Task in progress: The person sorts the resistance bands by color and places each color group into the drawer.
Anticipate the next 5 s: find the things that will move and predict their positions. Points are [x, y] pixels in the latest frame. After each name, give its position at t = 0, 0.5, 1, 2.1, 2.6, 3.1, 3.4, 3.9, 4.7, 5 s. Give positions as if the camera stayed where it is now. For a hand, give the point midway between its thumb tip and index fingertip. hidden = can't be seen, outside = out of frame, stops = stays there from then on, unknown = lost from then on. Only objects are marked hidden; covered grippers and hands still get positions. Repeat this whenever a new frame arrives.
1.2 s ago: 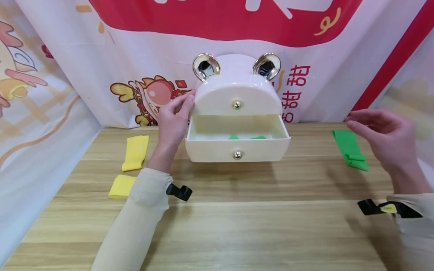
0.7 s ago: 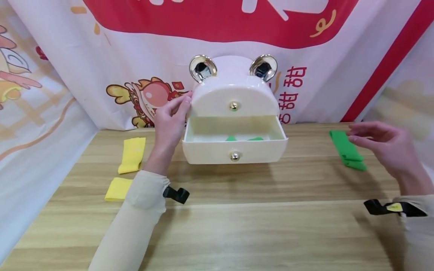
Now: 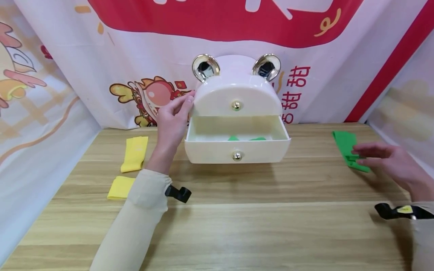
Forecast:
green resistance band: [349, 150] [349, 149] [348, 149] [346, 148] [336, 145] [323, 145] [326, 140] [327, 127] [282, 96] [273, 103]
right hand: [348, 153] [348, 158] [347, 160] [350, 131] [344, 124] [332, 120] [335, 116] [340, 95] [292, 53] [283, 65]

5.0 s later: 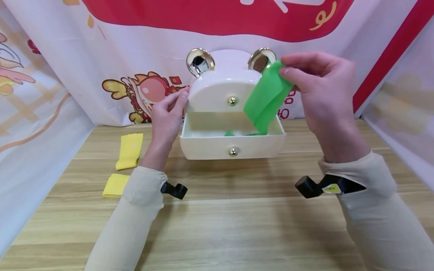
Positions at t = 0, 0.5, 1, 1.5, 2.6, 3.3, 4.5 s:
green resistance band: [268, 98] [276, 109] [262, 120] [240, 123] [252, 128] stops
right hand: [279, 59] [285, 77] [262, 97] [235, 115] [228, 117] [233, 144] [228, 147]

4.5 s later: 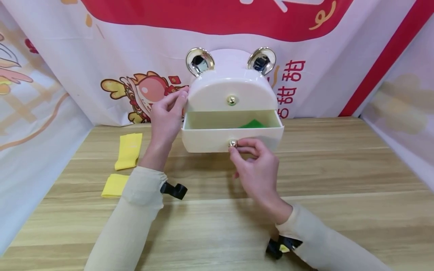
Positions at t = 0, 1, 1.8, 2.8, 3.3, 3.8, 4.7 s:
white rectangular drawer with gold knob: [233, 135] [231, 122] stops
left hand: [182, 89] [182, 89] [182, 89] [181, 92] [197, 130] [224, 146] [226, 143]
right hand: [228, 147] [226, 129] [244, 107] [260, 80] stops

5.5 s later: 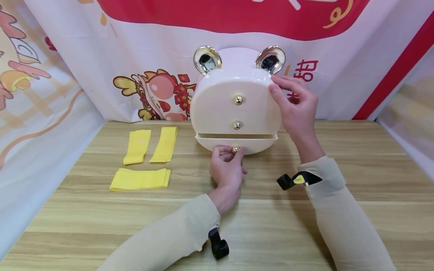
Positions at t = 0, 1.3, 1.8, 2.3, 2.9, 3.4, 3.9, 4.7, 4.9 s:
white curved drawer with gold knob: [236, 145] [238, 157] stops
yellow resistance band: [140, 179] [140, 179] [140, 179] [140, 179] [140, 179] [140, 179] [145, 184] [145, 180] [150, 179]
left hand: [234, 148] [235, 165] [233, 168] [194, 167] [166, 174] [162, 179] [163, 178] [160, 175] [161, 169]

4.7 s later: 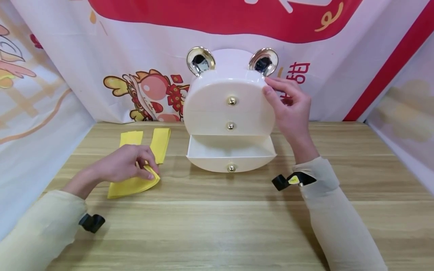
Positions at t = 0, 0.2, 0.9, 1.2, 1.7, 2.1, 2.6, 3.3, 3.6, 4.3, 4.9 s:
yellow resistance band: [134, 184] [140, 183] [169, 152] [180, 138] [218, 122] [249, 124] [261, 132] [253, 143] [246, 148] [228, 149] [223, 149]
left hand: [153, 177] [153, 172] [164, 129] [171, 111] [207, 97] [240, 102] [256, 110] [246, 132] [237, 140] [214, 139] [195, 133]

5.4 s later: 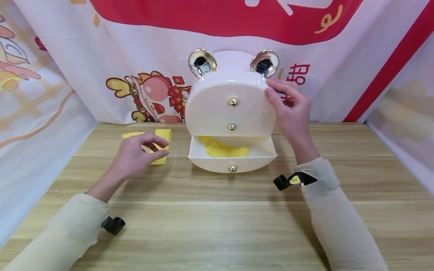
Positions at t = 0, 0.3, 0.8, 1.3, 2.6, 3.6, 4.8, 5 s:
yellow resistance band: [162, 143] [162, 143] [162, 143] [160, 145] [168, 142] [209, 127] [263, 141] [258, 143]
left hand: [163, 148] [156, 156] [157, 161] [156, 160] [150, 120] [194, 106] [250, 126] [242, 131]

